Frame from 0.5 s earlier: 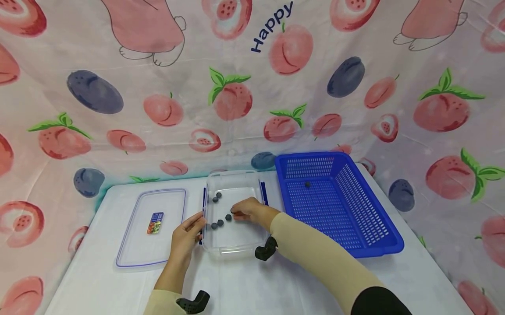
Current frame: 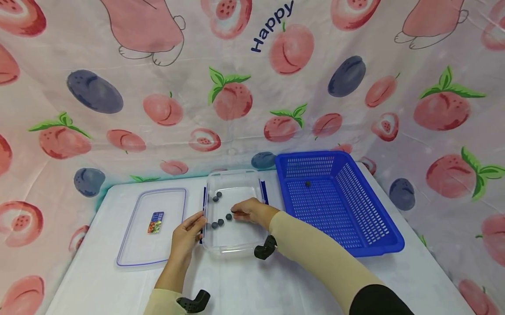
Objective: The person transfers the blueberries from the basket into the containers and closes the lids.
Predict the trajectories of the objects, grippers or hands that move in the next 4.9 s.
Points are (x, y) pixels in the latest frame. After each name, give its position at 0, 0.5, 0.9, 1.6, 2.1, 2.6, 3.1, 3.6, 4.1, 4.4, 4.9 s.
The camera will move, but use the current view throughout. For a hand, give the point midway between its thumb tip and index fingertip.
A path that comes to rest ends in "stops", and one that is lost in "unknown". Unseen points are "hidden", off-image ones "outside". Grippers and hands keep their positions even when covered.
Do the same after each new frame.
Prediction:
right hand: (233, 209) (234, 205) (244, 176) (304, 171) (307, 178) (307, 182) (310, 182) (309, 180) (303, 178) (297, 177) (287, 179)

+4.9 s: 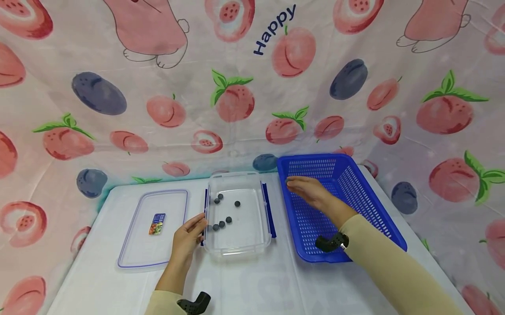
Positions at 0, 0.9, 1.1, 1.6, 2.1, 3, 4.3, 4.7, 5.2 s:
dark blueberry: hidden hidden (258, 195) (249, 199) (240, 201) (232, 207) (217, 218) stops
left hand: (207, 217) (207, 217) (208, 217) (207, 217) (207, 217) (208, 217) (207, 216) (203, 215) (143, 226)
right hand: (289, 181) (267, 190) (261, 194) (251, 200) (241, 203) (233, 209) (232, 208) (216, 205) (172, 257)

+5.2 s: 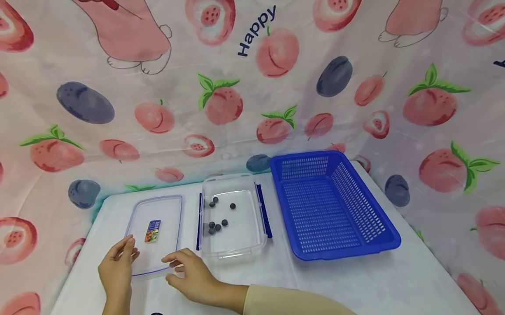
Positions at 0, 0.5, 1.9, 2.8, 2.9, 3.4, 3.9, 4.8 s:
clear plastic lid with blue rim and label: (151, 234) (151, 234) (148, 235) (129, 245) (128, 246) (129, 244) (154, 233) (203, 216)
left hand: (137, 235) (113, 248) (120, 253) (96, 269) unknown
right hand: (168, 265) (174, 245) (176, 239) (161, 246) (160, 246) (166, 246) (191, 237) (237, 224)

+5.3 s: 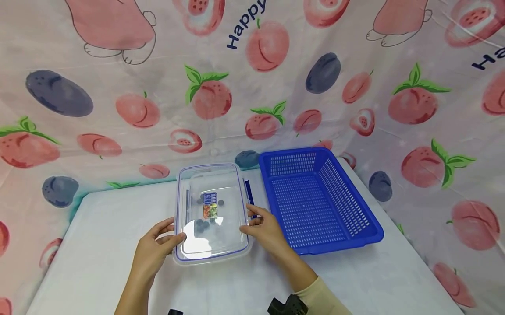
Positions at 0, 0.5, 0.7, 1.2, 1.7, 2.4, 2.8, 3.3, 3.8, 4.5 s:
left hand: (182, 224) (190, 219) (191, 219) (192, 219) (191, 218) (190, 219) (190, 220) (190, 220) (190, 220) (186, 218)

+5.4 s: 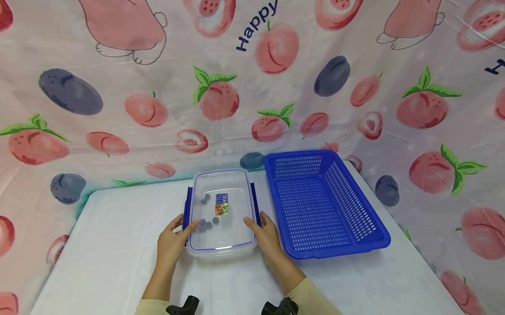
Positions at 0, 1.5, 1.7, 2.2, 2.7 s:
left hand: (191, 218) (193, 208) stops
right hand: (256, 214) (252, 200) stops

